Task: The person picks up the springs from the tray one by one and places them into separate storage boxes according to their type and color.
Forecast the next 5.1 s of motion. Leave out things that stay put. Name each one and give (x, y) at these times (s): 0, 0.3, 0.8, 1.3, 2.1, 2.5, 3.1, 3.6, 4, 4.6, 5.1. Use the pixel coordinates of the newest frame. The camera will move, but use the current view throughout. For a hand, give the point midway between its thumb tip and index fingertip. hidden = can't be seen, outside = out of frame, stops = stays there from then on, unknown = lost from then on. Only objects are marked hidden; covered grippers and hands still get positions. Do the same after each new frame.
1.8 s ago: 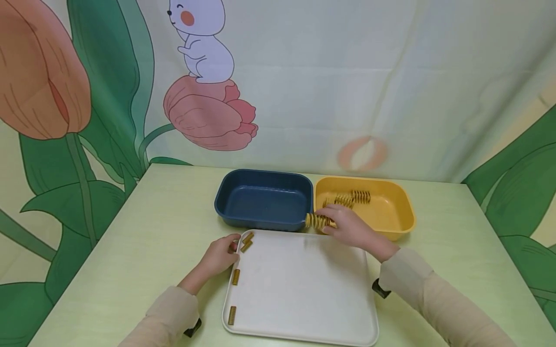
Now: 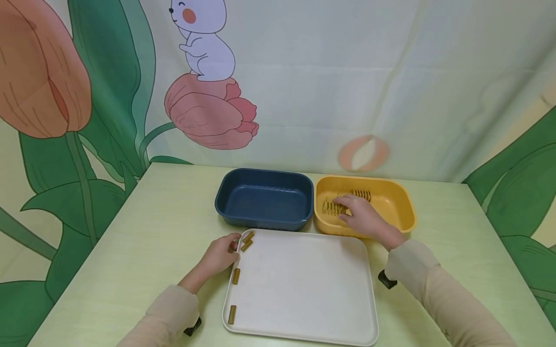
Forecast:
large yellow coil spring: (334, 208) (336, 208) (338, 207) (342, 207) (345, 209) (346, 211) (347, 213) (347, 216) (346, 217) stops
right hand: (323, 205) (325, 205) (327, 204) (330, 204) (332, 206) (333, 206) (334, 207) (335, 209) (335, 211) (334, 210) (334, 204)

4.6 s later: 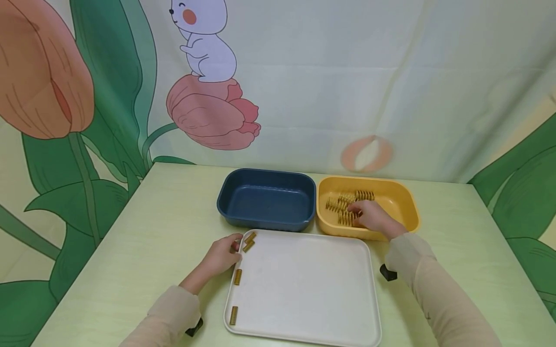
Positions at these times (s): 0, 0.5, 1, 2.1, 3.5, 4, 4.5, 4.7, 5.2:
right hand: (336, 211) (336, 205) (336, 206) (332, 211) (333, 229) (335, 235) (340, 240) (342, 241) (346, 243)

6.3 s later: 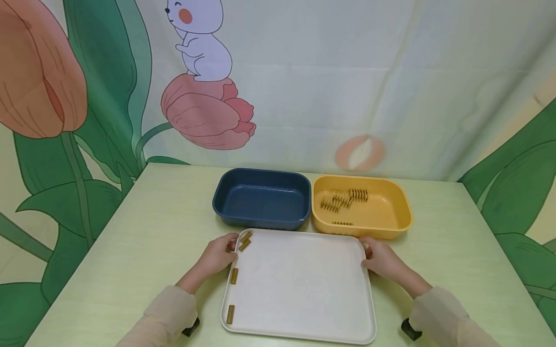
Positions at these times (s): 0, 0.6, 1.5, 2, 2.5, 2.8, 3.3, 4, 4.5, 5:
left hand: (235, 236) (236, 236) (236, 236) (238, 234) (240, 230) (241, 231) (243, 231) (245, 232) stops

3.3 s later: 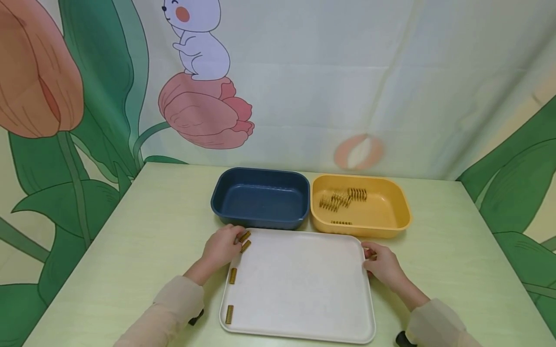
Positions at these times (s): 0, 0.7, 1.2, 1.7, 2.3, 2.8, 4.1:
small golden-brown spring: (245, 236) (246, 237) (247, 237) (249, 238) (248, 238) (247, 232) (251, 224)
left hand: (241, 231) (244, 232) (246, 232) (245, 233) (244, 229) (243, 226) (245, 219)

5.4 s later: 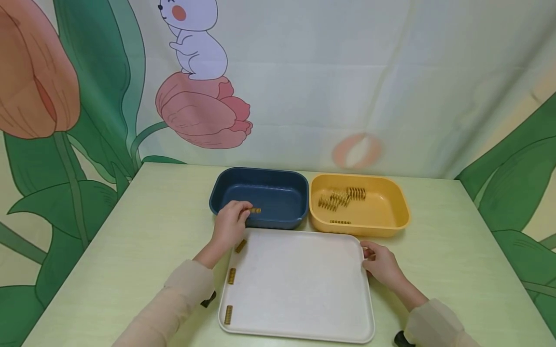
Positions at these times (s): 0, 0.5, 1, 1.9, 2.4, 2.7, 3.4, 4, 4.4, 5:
small golden-brown spring: (255, 210) (255, 208) (256, 201) (256, 199) (257, 200) (257, 200) (254, 203) stops
left hand: (248, 206) (248, 202) (249, 197) (250, 195) (251, 195) (251, 196) (249, 198) stops

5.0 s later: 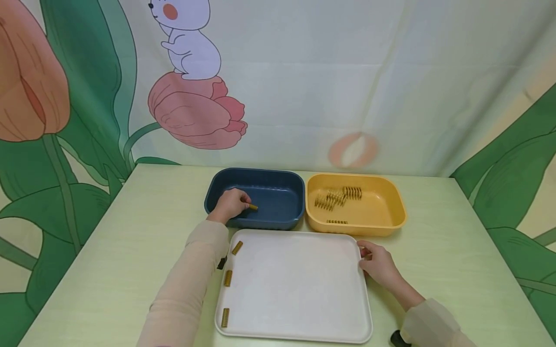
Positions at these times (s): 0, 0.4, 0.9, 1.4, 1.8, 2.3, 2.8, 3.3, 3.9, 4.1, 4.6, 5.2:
left hand: (247, 201) (247, 203) (246, 205) (247, 205) (247, 202) (246, 201) (245, 203) (244, 206) (245, 212) (244, 214) (243, 221) (241, 229)

